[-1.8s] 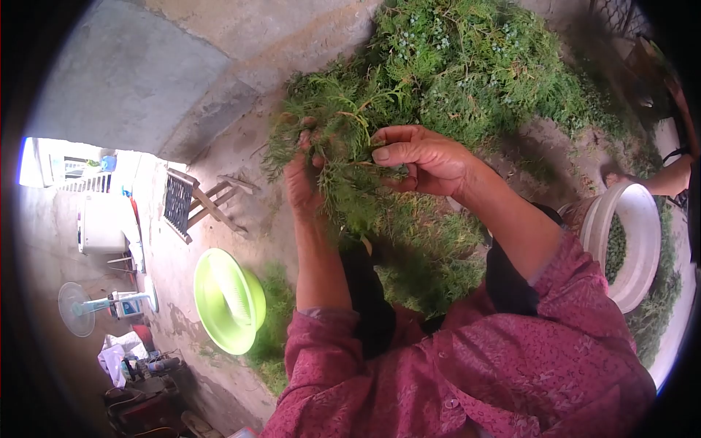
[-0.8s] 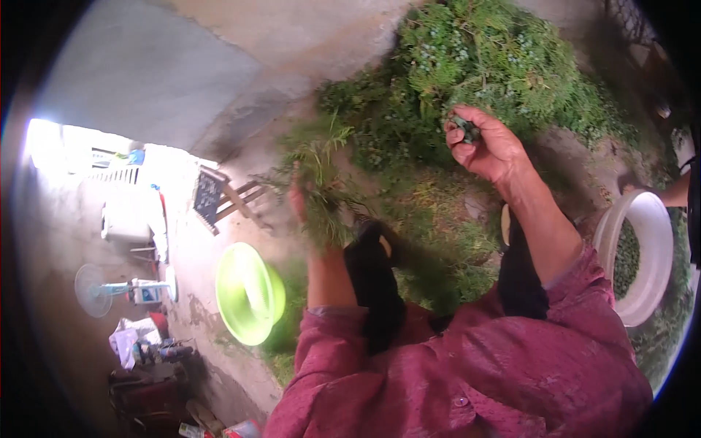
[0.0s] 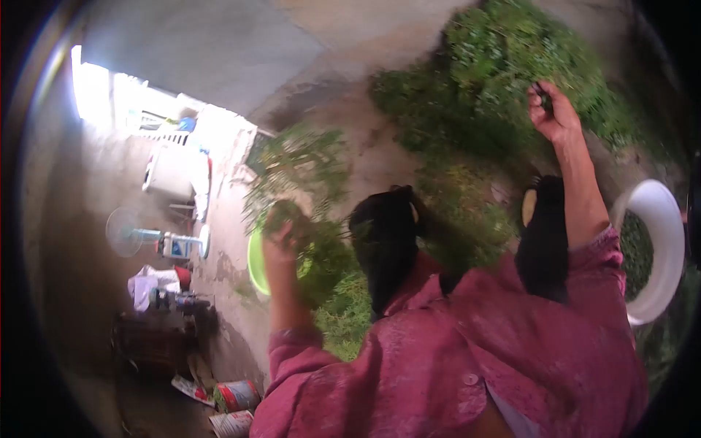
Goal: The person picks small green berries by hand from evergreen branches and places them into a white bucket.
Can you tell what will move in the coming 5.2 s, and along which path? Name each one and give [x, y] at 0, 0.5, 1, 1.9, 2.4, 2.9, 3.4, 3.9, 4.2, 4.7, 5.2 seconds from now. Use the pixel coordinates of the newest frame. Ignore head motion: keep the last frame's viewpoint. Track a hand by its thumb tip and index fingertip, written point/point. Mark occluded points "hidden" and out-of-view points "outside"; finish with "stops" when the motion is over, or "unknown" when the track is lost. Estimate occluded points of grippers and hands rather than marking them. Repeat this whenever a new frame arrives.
evergreen branch with woody stem: hidden hidden hidden [423, 114] [420, 96] [410, 97] [425, 89] [439, 94] [451, 103] [451, 93] [424, 90]
left hand: [290, 222]/[285, 212] [328, 340]/[323, 337] [400, 163]/[398, 147] [394, 166]/[400, 154] [401, 144]/[395, 139] [411, 101]/[417, 101] [416, 89]/[419, 91] [436, 95]/[440, 93] [439, 96]/[443, 96] [436, 97]/[441, 100] [407, 94]/[412, 93]
right hand: [541, 81]/[538, 85] [654, 218]/[653, 220] [555, 125]/[557, 113] [428, 112]/[434, 112] [426, 82]/[429, 84] [437, 86]/[436, 83] [464, 78]/[463, 79] [449, 102]/[453, 95] [460, 112]/[460, 105] [470, 98]/[469, 89] [459, 74]/[455, 67]

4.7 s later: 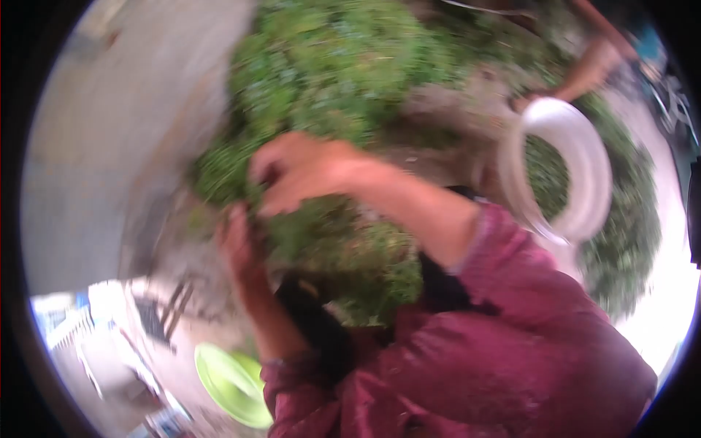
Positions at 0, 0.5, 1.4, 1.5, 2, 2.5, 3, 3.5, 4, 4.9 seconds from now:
evergreen branch with woody stem: [250, 203] [219, 225] [225, 241] [223, 238] [239, 239] [226, 235] [223, 236] [218, 241] [225, 240] [217, 234]
handful of small green berries: hidden hidden hidden hidden hidden [239, 210] [244, 225] [248, 240] hidden hidden
left hand: [238, 213]/[248, 207] [210, 228]/[214, 221] [238, 246]/[236, 233] [235, 247]/[234, 238] [235, 246]/[237, 245] [225, 240]/[226, 236] [228, 242]/[226, 240] [226, 244]/[226, 241] [235, 238]/[234, 236] [207, 239]/[207, 232]
right hand: [272, 211]/[264, 189] [237, 200]/[228, 183] [224, 228]/[216, 221] [239, 222]/[229, 216] [248, 188]/[241, 180] [228, 204]/[229, 202] [228, 235]/[240, 226] [223, 231]/[235, 234] [229, 229]/[228, 220] [267, 151]/[273, 150]

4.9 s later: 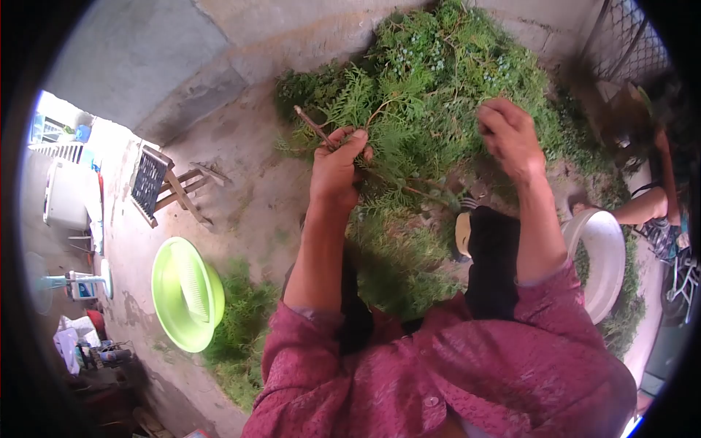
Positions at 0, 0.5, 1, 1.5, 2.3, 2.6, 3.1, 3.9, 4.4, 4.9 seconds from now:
evergreen branch with woody stem: [375, 137] [372, 148] [365, 140] [389, 133] [385, 131] [363, 130] [363, 133] [351, 139] [322, 128] [346, 134]
handful of small green berries: hidden hidden hidden hidden hidden hidden [440, 135] [439, 147] [470, 123] [449, 134]
left hand: [364, 132]/[361, 128] [342, 128]/[344, 128] [355, 123]/[355, 125] [379, 122]/[376, 121] [366, 124]/[361, 123] [335, 125]/[338, 124] [336, 130]/[340, 130] [318, 125]/[317, 124] [291, 123]/[289, 120] [312, 121]/[310, 119]
right hand: [487, 114]/[483, 117] [592, 241]/[598, 233] [415, 153]/[409, 142] [436, 152]/[425, 139] [471, 121]/[464, 121] [468, 124]/[462, 121] [429, 116]/[425, 118] [429, 135]/[426, 133] [462, 107]/[461, 108] [439, 113]/[433, 119]

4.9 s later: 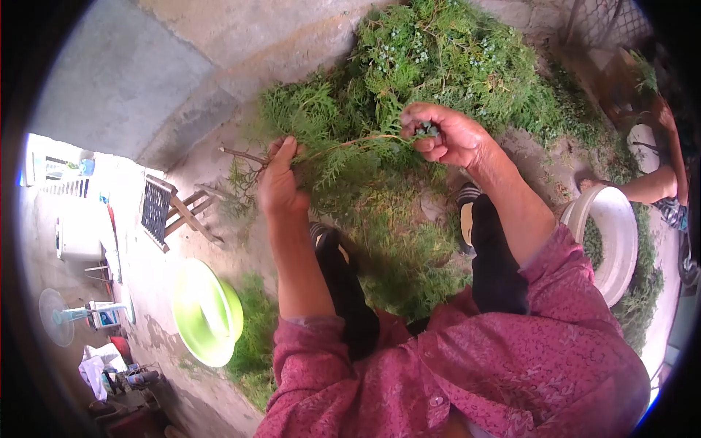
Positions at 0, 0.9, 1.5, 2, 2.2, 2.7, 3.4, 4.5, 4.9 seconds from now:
evergreen branch with woody stem: [323, 148] [326, 154] [322, 136] [273, 170] [261, 195] [275, 205] [332, 157] [350, 141] [350, 131]
left hand: [289, 139]/[288, 137] [307, 139]/[305, 139] [316, 137]/[314, 134] [254, 156]/[257, 157] [235, 172]/[237, 179] [232, 164]/[246, 185] [324, 141]/[325, 137] [325, 134]/[335, 139] [348, 140]/[352, 139]
right hand: [413, 112]/[409, 118] [394, 159]/[383, 157] [398, 143]/[400, 146] [570, 141]/[574, 134] [613, 211]/[620, 201] [427, 173]/[423, 158] [379, 189]/[374, 184] [420, 114]/[412, 113] [387, 137]/[390, 138]

